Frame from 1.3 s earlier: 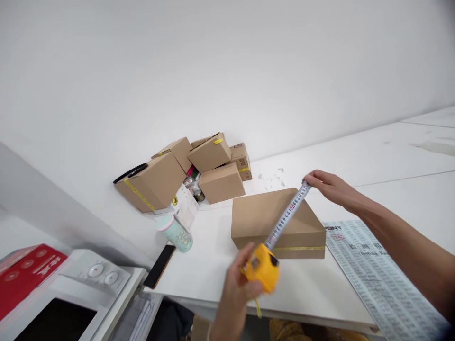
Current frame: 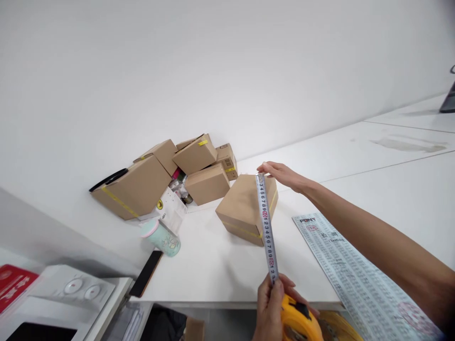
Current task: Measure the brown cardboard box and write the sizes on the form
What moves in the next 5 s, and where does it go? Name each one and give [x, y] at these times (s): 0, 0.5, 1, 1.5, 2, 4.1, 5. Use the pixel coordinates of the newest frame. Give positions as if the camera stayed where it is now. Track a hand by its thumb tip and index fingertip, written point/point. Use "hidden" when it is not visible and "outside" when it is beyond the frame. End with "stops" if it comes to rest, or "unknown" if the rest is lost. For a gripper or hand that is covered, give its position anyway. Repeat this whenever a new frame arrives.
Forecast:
yellow tape measure: [300, 322] [273, 318] [288, 329] [273, 303] [278, 320] [224, 280] [286, 284]
brown cardboard box with yellow tape: [246, 208] [252, 217] [259, 231] [259, 231] [259, 231] [260, 229] [256, 204]
left hand: [277, 277]/[287, 285] [250, 264]/[263, 270] [273, 270]/[278, 289] [261, 255]/[268, 271] [256, 263]/[276, 278] [213, 255]/[219, 254] [269, 245]/[282, 255]
right hand: [261, 163]/[258, 172] [269, 213]/[270, 208] [266, 181]/[262, 182] [255, 189]/[261, 196] [254, 198]/[262, 201] [300, 256]/[294, 229] [268, 179]/[259, 176]

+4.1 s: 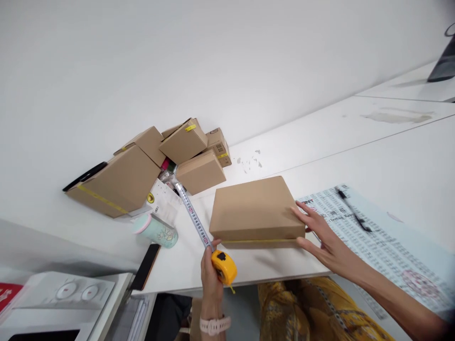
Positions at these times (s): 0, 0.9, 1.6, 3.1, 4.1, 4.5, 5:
yellow tape measure: [224, 267] [285, 264] [283, 258] [354, 335] [273, 239] stops
brown cardboard box with yellow tape: [257, 213] [251, 189] [251, 188] [241, 197] stops
black and clear pen: [353, 209] [353, 209] [353, 209] [353, 209] [376, 200] [447, 190] [392, 198]
light blue paper form: [373, 248] [373, 248] [373, 248] [373, 248] [373, 248] [374, 242] [367, 259]
left hand: [210, 244]/[217, 243] [267, 229]/[280, 236] [266, 228]/[279, 236] [352, 333]/outside [276, 229]/[269, 224] [427, 302]/[376, 239] [383, 262]/[360, 234]
right hand: [298, 235]/[291, 210] [263, 161]/[253, 159] [264, 163]/[248, 163] [406, 215]/[392, 208] [371, 195]/[358, 192] [413, 178]/[416, 185] [349, 190]/[348, 196]

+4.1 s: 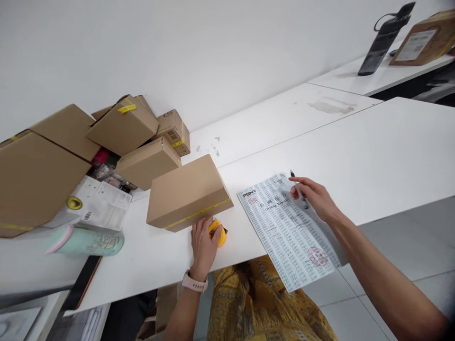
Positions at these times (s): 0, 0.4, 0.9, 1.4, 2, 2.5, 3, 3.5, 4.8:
black and clear pen: [299, 189] [341, 183] [310, 188] [310, 186] stops
light blue paper form: [288, 230] [293, 228] [286, 244] stops
left hand: [218, 225]/[215, 219] [319, 272]/[296, 224] [297, 244]/[285, 221] [297, 224]/[283, 203] stops
right hand: [296, 185]/[289, 182] [321, 172]/[324, 177] [281, 182]/[282, 186] [281, 190]/[286, 194] [279, 190]/[288, 196] stops

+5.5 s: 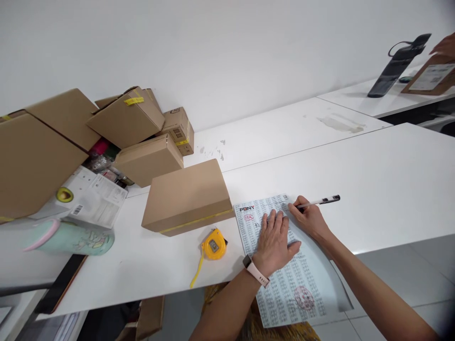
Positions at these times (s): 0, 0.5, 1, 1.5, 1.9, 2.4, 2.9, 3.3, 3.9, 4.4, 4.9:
yellow tape measure: [214, 245] [214, 245] [214, 245] [214, 245] [214, 245] [214, 245] [217, 245] [215, 255] [133, 216] [137, 202] [142, 215]
black and clear pen: [316, 203] [316, 203] [318, 203] [315, 205] [316, 204] [322, 215] [275, 242] stops
right hand: [287, 205]/[296, 211] [288, 204]/[297, 211] [289, 204]/[297, 211] [288, 204]/[297, 211] [288, 204]/[297, 211] [293, 200]/[295, 204] [293, 204]/[284, 192] [250, 249]/[248, 241] [217, 171]/[231, 188] [216, 168]/[224, 180] [220, 171]/[223, 170]

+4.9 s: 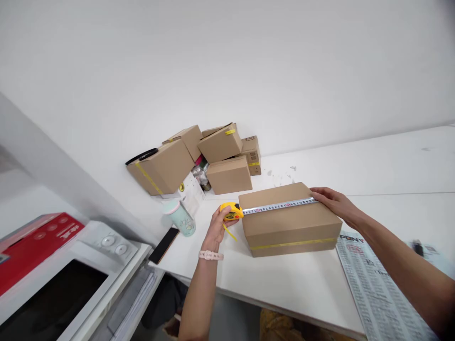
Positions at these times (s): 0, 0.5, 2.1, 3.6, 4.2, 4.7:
yellow tape measure: [230, 211] [228, 216] [314, 260] [235, 227] [302, 272] [311, 276]
brown cardboard box with yellow tape: [288, 220] [288, 220] [288, 220] [287, 218] [285, 207] [283, 206]
left hand: [232, 206]/[233, 205] [225, 210]/[229, 210] [322, 251]/[318, 249] [238, 223]/[236, 215] [325, 288]/[303, 258] [335, 290]/[312, 261]
right hand: [309, 191]/[308, 192] [308, 193]/[308, 191] [275, 181]/[285, 187] [314, 188]/[314, 196] [304, 180]/[288, 172] [301, 181]/[282, 179]

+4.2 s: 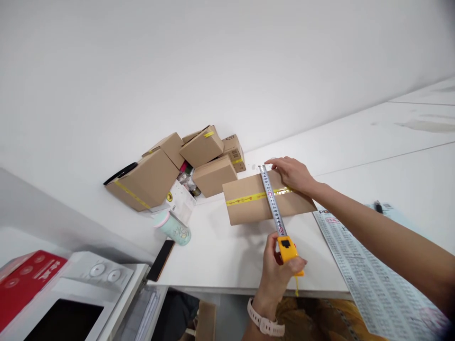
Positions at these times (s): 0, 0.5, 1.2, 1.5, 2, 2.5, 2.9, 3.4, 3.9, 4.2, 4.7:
yellow tape measure: [289, 253] [298, 255] [297, 254] [297, 253] [297, 253] [282, 281] [337, 327] [293, 271] [265, 243] [269, 247] [269, 247]
brown cardboard box with yellow tape: [267, 197] [266, 197] [266, 196] [266, 197] [266, 197] [254, 204] stops
black and clear pen: [378, 208] [378, 208] [378, 208] [378, 208] [378, 208] [378, 208] [378, 208] [378, 208] [402, 209] outside [402, 207]
light blue paper form: [380, 275] [380, 275] [380, 275] [380, 275] [380, 275] [380, 275] [380, 275] [380, 275] [380, 275] [394, 266] [380, 274]
left hand: [306, 261]/[289, 240] [315, 260]/[297, 240] [314, 261]/[296, 240] [314, 263]/[296, 240] [315, 263]/[297, 239] [300, 300]/[278, 259] outside/[326, 294] [299, 283]/[283, 242] [293, 251]/[290, 235] [435, 334]/[383, 257] [421, 314]/[373, 251]
right hand: [279, 169]/[265, 165] [277, 171]/[261, 171] [276, 169]/[261, 171] [276, 169]/[261, 172] [277, 169]/[262, 171] [274, 209]/[266, 204] [415, 243]/[391, 248] [377, 230]/[395, 254] [401, 204]/[379, 202] [448, 201]/[450, 195] [359, 202]/[360, 204]

